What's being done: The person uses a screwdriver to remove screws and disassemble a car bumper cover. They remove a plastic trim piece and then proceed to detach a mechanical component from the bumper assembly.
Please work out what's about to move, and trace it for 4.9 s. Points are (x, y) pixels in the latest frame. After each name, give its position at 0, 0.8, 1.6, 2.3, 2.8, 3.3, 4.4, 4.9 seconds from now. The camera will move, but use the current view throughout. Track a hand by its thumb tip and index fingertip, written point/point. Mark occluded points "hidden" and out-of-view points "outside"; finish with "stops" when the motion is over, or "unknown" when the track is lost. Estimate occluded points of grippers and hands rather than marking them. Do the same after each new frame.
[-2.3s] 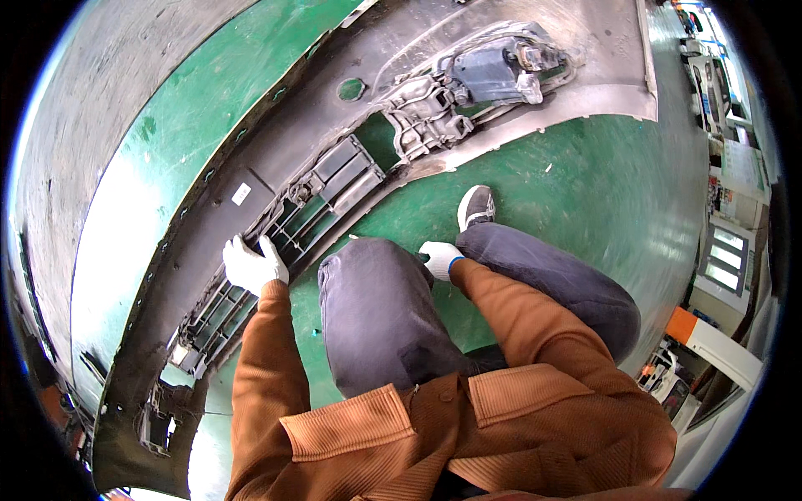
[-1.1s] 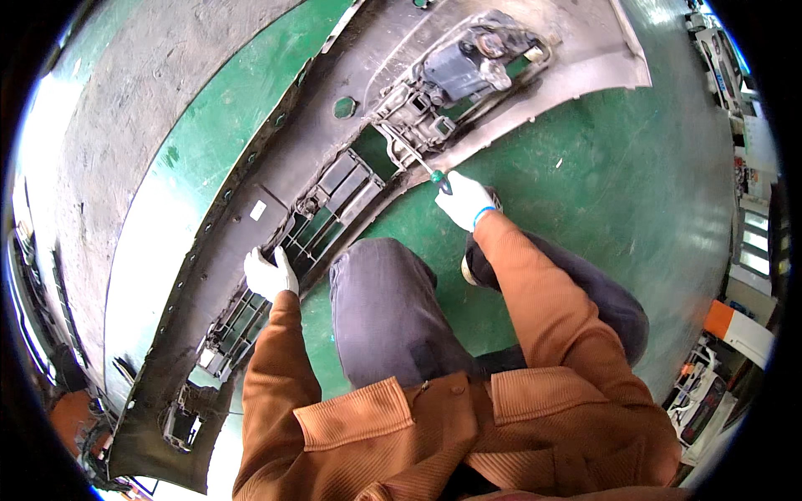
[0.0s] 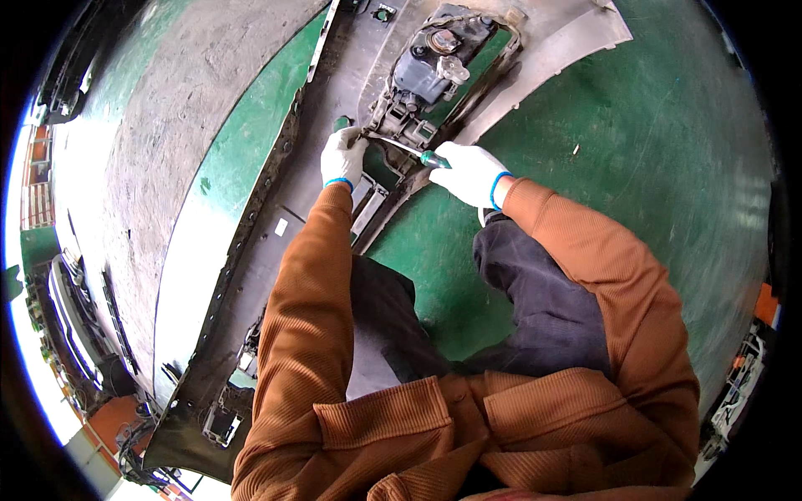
green-handled screwdriver: (421, 155) (412, 144) (401, 157) (397, 154) (403, 146) (399, 139) (419, 153) (450, 157)
dusty wiring harness: (366, 135) (376, 135) (374, 131) (381, 125) (378, 127) (376, 130) (372, 128) (371, 135)
left hand: (365, 141)/(362, 132) (375, 142)/(369, 126) (375, 138)/(367, 124) (378, 132)/(375, 121) (378, 136)/(375, 123) (379, 136)/(372, 125) (372, 129)/(365, 125) (368, 139)/(361, 137)
right hand: (435, 175)/(445, 165) (423, 158)/(417, 139) (410, 168)/(410, 159) (401, 162)/(402, 160) (412, 161)/(412, 162) (405, 148)/(400, 149) (434, 163)/(426, 151) (469, 170)/(456, 147)

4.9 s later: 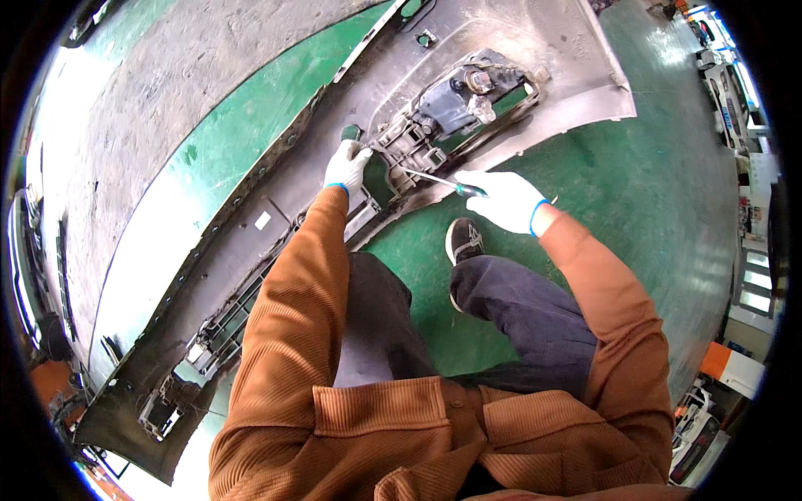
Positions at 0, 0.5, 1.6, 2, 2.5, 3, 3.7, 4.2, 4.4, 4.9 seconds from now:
green-handled screwdriver: (454, 187) (469, 163) (458, 153) (449, 150) (424, 155) (424, 157) (473, 169) (459, 160) (464, 159) (449, 171)
dusty wiring harness: (373, 149) (388, 154) (403, 159) (403, 156) (397, 161) (397, 163) (394, 164) stops
left hand: (370, 152)/(363, 149) (392, 151)/(374, 154) (409, 147)/(423, 156) (413, 151)/(416, 151) (406, 152)/(417, 163) (400, 152)/(416, 159) (389, 156)/(406, 157) (417, 161)/(422, 167) (426, 164)/(429, 168) (420, 167)/(419, 165)
right hand: (469, 201)/(460, 179) (487, 180)/(476, 157) (481, 156)/(466, 145) (467, 153)/(454, 143) (451, 159)/(447, 156) (440, 176)/(439, 172) (491, 181)/(476, 160) (472, 162)/(465, 154) (481, 163)/(470, 151) (461, 172)/(462, 166)

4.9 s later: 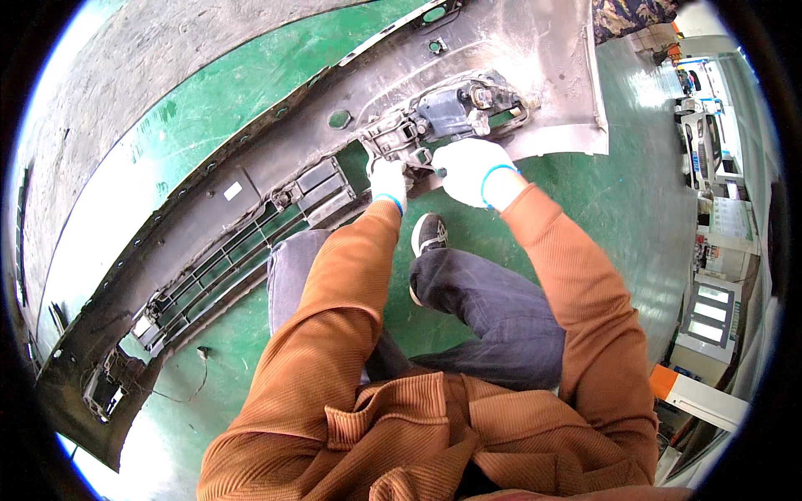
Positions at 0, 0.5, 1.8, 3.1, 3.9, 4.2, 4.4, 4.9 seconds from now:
green-handled screwdriver: (435, 170) (427, 169) (449, 176) (439, 173) (376, 134) (369, 129) (379, 122) (377, 123)
dusty wiring harness: (372, 160) (369, 161) (365, 162) (340, 147) (337, 159) (339, 164) (345, 165) (346, 166)
left hand: (397, 162)/(397, 160) (403, 162)/(394, 158) (388, 171)/(385, 175) (330, 139)/(329, 137) (328, 151)/(331, 146) (329, 155)/(329, 148) stops
right hand: (447, 174)/(447, 168) (440, 182)/(441, 177) (464, 196)/(460, 177) (455, 189)/(450, 167) (391, 127)/(390, 126) (381, 123)/(382, 118) (385, 113)/(388, 111) (390, 116)/(385, 112)

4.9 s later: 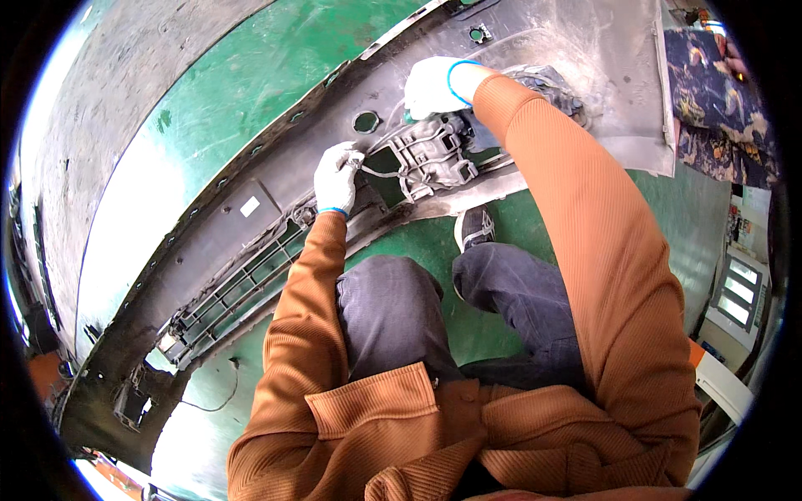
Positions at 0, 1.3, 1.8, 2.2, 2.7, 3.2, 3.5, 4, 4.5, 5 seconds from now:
green-handled screwdriver: (406, 123) (404, 120) (415, 113) (410, 116) (394, 135) (405, 136) (394, 150) (380, 152) (406, 127) (383, 151)
right hand: (422, 115)/(414, 108) (423, 116)/(411, 107) (433, 104)/(418, 100) (424, 110)/(414, 104) (404, 130)/(413, 129) (423, 137)/(419, 127) (413, 146)/(418, 143) (401, 151)/(407, 147) (412, 124)/(422, 115) (399, 148)/(407, 146)

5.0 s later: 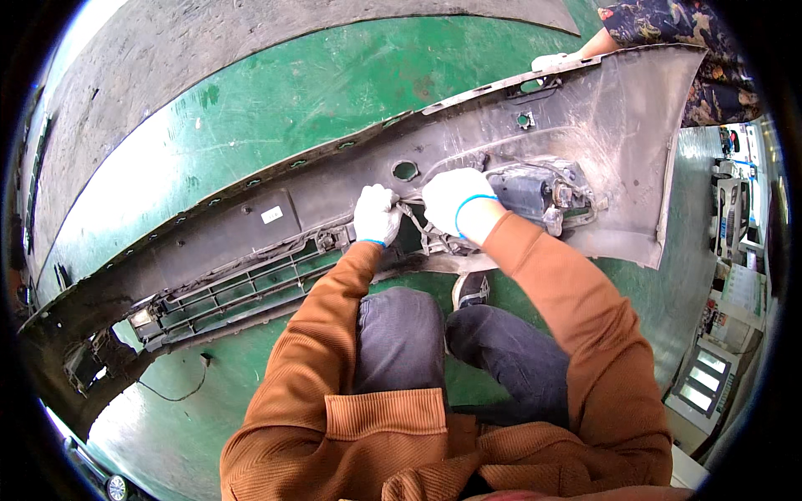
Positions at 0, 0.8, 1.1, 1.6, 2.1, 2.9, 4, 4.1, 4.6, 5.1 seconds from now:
green-handled screwdriver: (420, 202) (440, 226) (463, 248) (499, 297) (499, 285) (553, 262) (545, 233) (544, 231) (548, 228) (542, 235)
dusty wiring harness: (406, 210) (402, 224) (402, 222) (381, 216) (381, 216) (395, 240) (392, 235) (384, 243) stops
left hand: (398, 204)/(395, 201) (403, 210)/(399, 202) (401, 210)/(398, 202) (369, 208)/(371, 189) (445, 284)/(438, 252) (484, 262)/(460, 248) (474, 259)/(460, 249) (475, 254)/(457, 250) (472, 246)/(467, 251) (476, 242)/(475, 256)
right hand: (436, 204)/(441, 203) (453, 241)/(459, 237) (480, 276)/(475, 249) (520, 321)/(509, 296) (520, 303)/(515, 284) (573, 277)/(574, 263) (565, 244)/(560, 226) stops

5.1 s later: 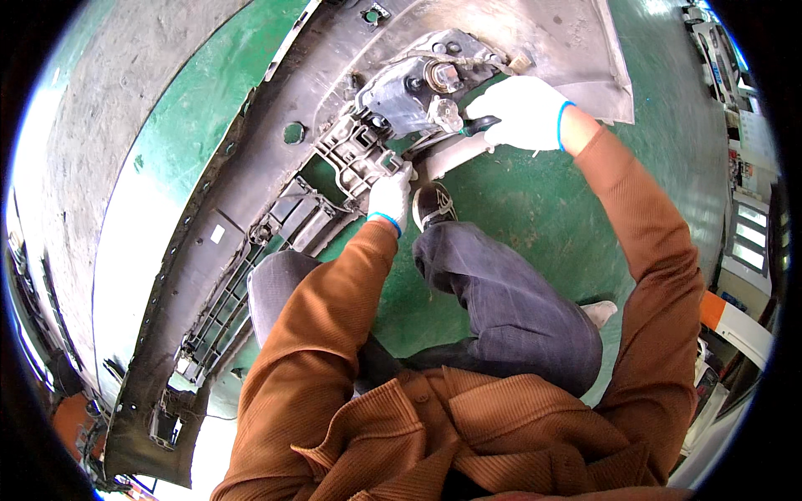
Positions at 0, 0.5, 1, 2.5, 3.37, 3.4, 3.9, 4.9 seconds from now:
green-handled screwdriver: (462, 130) (469, 113) (472, 128) (522, 176) (391, 186) (385, 188) (377, 214) (385, 215)
dusty wiring harness: (326, 203) (330, 201) (329, 203) (322, 193) (308, 176) (304, 177) (317, 186) (324, 170)
left hand: (408, 164)/(415, 178) (409, 163)/(415, 179) (407, 164)/(415, 184) (440, 176)/(428, 181) (362, 122)/(401, 155) (357, 122)/(395, 155) (354, 128)/(369, 148) (371, 132)/(368, 144)
right hand: (493, 131)/(475, 108) (500, 116)/(485, 112) (498, 129)/(492, 116) (553, 197)/(548, 173) (499, 94)/(519, 95) (495, 92)/(515, 96) (491, 79)/(498, 93) (484, 92)/(487, 104)

